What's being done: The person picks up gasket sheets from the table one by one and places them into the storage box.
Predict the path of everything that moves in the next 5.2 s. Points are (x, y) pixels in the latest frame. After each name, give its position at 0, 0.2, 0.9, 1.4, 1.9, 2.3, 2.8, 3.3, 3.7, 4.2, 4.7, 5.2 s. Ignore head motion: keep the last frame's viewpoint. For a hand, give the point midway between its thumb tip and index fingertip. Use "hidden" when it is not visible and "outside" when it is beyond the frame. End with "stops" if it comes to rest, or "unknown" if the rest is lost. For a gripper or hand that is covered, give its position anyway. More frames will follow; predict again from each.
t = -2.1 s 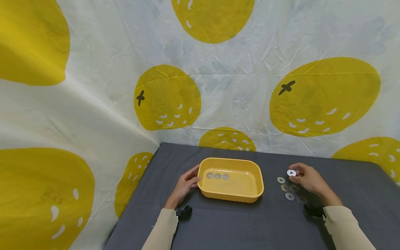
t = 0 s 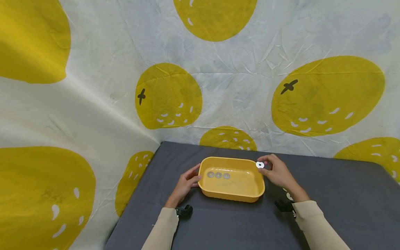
silver metal washer gasket: (260, 165) (257, 165) (242, 167) (236, 170) (233, 171) (233, 173) (234, 174) (234, 177) stops
right hand: (262, 166) (260, 166) (245, 169) (239, 172) (237, 174) (236, 175) (236, 176) (236, 171) (251, 162) (293, 178) (301, 188) (301, 188)

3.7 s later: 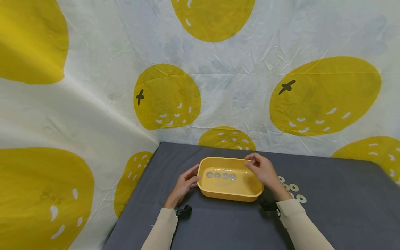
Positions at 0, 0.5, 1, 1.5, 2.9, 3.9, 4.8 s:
silver metal washer gasket: (294, 187) (294, 187) (294, 187) (294, 187) (277, 174) (259, 170) (243, 170)
right hand: (250, 162) (292, 178) (299, 188) (300, 188) (279, 176) (261, 171) (246, 171)

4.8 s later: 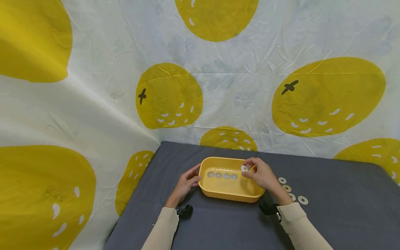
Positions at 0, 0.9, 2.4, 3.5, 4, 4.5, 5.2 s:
silver metal washer gasket: (245, 168) (227, 170) (209, 177) (209, 181) stops
right hand: (248, 170) (229, 173) (210, 179) (211, 176) (231, 167) (280, 174) (305, 198)

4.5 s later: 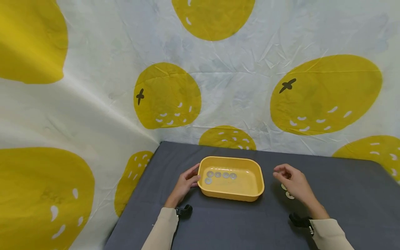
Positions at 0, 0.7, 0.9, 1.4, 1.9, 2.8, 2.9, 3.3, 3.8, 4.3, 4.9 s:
silver metal washer gasket: (302, 197) (302, 197) (302, 197) (303, 196) (305, 196) (291, 182) (288, 181) (278, 177) (272, 175) (260, 174) (242, 174)
right hand: (278, 173) (304, 196) (304, 197) (306, 197) (303, 198) (292, 185) (289, 184) (280, 179) (273, 176) (262, 176) (244, 176)

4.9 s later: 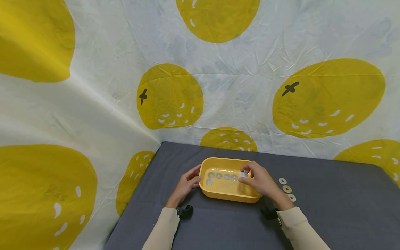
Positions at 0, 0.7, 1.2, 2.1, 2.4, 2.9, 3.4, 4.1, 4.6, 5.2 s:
silver metal washer gasket: (243, 175) (229, 176) (222, 177) (218, 180) stops
right hand: (245, 177) (231, 177) (224, 180) (220, 183) (219, 183) (222, 175) (253, 167) (294, 192) (295, 196) (295, 197)

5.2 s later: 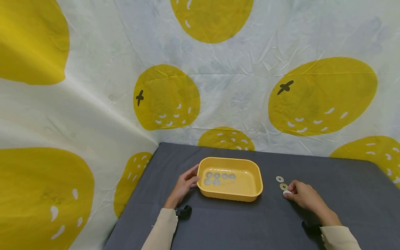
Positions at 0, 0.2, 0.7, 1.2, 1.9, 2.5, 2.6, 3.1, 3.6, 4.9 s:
silver metal washer gasket: (288, 193) (288, 191) (280, 183) (273, 177) (258, 169) (247, 169) (245, 169) (234, 170) (225, 176) (224, 180)
right hand: (292, 195) (289, 193) (282, 185) (276, 180) (261, 170) (250, 171) (248, 171) (237, 173) (229, 179) (227, 183)

